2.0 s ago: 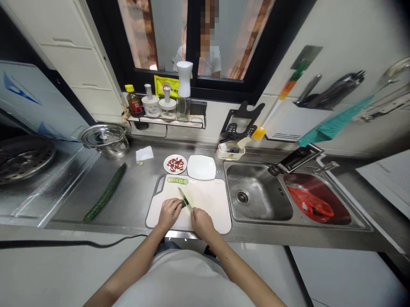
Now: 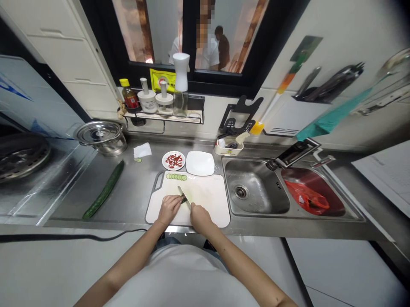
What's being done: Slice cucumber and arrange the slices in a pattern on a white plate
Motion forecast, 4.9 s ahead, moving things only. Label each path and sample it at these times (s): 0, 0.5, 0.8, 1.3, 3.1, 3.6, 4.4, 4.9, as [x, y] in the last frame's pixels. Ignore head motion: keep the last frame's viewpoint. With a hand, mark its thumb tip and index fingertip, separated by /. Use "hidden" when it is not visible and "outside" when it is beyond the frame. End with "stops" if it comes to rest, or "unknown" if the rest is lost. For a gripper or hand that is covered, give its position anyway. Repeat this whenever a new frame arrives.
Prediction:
kitchen knife with black handle: [188, 202] [188, 202] [187, 201] [185, 197] hidden [186, 201] [182, 194] [186, 201]

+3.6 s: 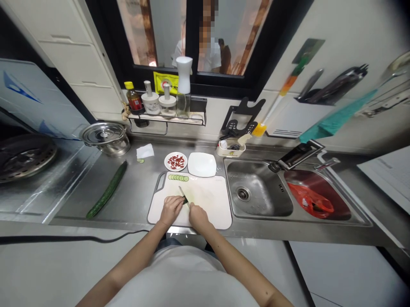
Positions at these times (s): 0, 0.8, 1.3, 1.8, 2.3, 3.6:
kitchen knife with black handle: [188, 201] [184, 195] [188, 201] [192, 208] [204, 203] [213, 207]
round cucumber slice: hidden hidden hidden hidden [199, 197] [188, 180]
left hand: [182, 202]/[185, 199] [182, 202]/[185, 199] [182, 202]/[185, 199] [182, 202]/[185, 199] [175, 195]/[174, 189] [185, 180]/[187, 178]
right hand: [194, 211]/[190, 208] [188, 200]/[186, 199] [195, 210]/[191, 208] [199, 216]/[196, 215] [208, 206]/[204, 198] [219, 212]/[213, 204]

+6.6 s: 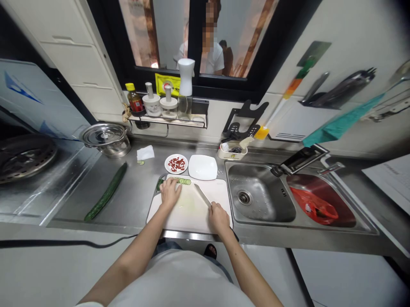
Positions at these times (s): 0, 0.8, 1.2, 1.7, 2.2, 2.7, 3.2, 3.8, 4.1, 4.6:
kitchen knife with black handle: [208, 203] [208, 203] [208, 203] [208, 202] [204, 207] [202, 209] [199, 209] [196, 207] stops
round cucumber slice: [188, 182] [189, 182] [186, 193] stops
left hand: [179, 185]/[178, 180] [188, 183]/[189, 181] [185, 191]/[184, 190] [182, 192]/[182, 191] stops
right hand: [212, 207]/[211, 208] [212, 207]/[211, 208] [212, 207]/[211, 208] [212, 207]/[211, 206] [210, 210]/[210, 210] [213, 217]/[208, 215] [210, 216]/[205, 214] [205, 214]/[201, 213] stops

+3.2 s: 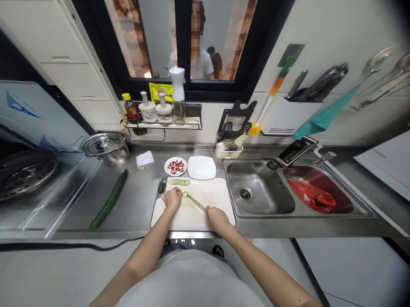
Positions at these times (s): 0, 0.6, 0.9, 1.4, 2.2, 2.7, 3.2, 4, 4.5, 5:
kitchen knife with black handle: [202, 208] [199, 206] [198, 205] [197, 204] [197, 203] [199, 204] [204, 208] [214, 206] stops
round cucumber slice: [185, 194] [185, 195] [186, 195] [185, 195] [186, 195] [186, 195] [186, 195] [182, 191] [174, 187] [173, 187]
left hand: [181, 192]/[181, 193] [182, 192]/[181, 193] [182, 192]/[180, 193] [182, 193]/[181, 193] [182, 193]/[181, 193] [182, 192]/[181, 193] [181, 193]/[181, 193] [180, 190]/[180, 190] [171, 186]/[171, 186] [171, 186]/[172, 187]
right hand: [212, 214]/[208, 212] [208, 213]/[203, 212] [206, 213]/[203, 211] [205, 213]/[202, 211] [206, 207]/[203, 208] [208, 207]/[205, 208] [213, 213]/[209, 212] [218, 209]/[215, 210] [215, 209]/[214, 211] [216, 208]/[213, 206]

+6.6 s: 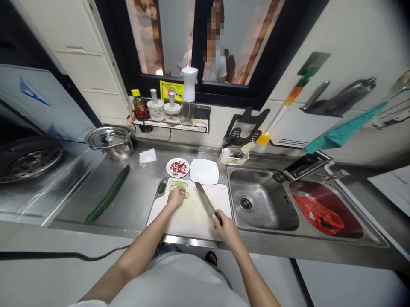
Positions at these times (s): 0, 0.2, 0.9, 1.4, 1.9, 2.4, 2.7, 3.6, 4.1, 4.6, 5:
kitchen knife with black handle: [212, 211] [210, 213] [205, 219] [206, 219] [206, 217] [205, 215] stops

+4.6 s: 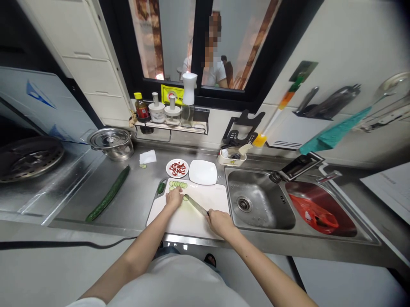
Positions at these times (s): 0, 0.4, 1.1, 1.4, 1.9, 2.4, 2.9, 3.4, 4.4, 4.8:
kitchen knife with black handle: [202, 211] [203, 211] [205, 216] [202, 214] [207, 219] [209, 219] [210, 217] [209, 215] [212, 215] [213, 217]
round cucumber slice: [186, 198] [187, 198] [186, 198] [186, 198] [186, 197] [186, 198] [182, 195] [173, 191] hidden hidden
left hand: [182, 194]/[181, 191] [182, 194]/[181, 191] [182, 194]/[181, 191] [181, 195]/[181, 191] [183, 196]/[183, 195] [184, 197]/[184, 197] [181, 194]/[180, 195] [170, 190]/[171, 192] [178, 187]/[179, 184] [185, 185]/[185, 183]
right hand: [208, 215]/[211, 217] [207, 215]/[210, 217] [209, 221]/[212, 222] [207, 218]/[209, 220] [212, 225]/[214, 225] [213, 225]/[215, 228] [212, 222]/[213, 227] [212, 220]/[213, 226] [214, 220]/[215, 226] [216, 222]/[217, 228]

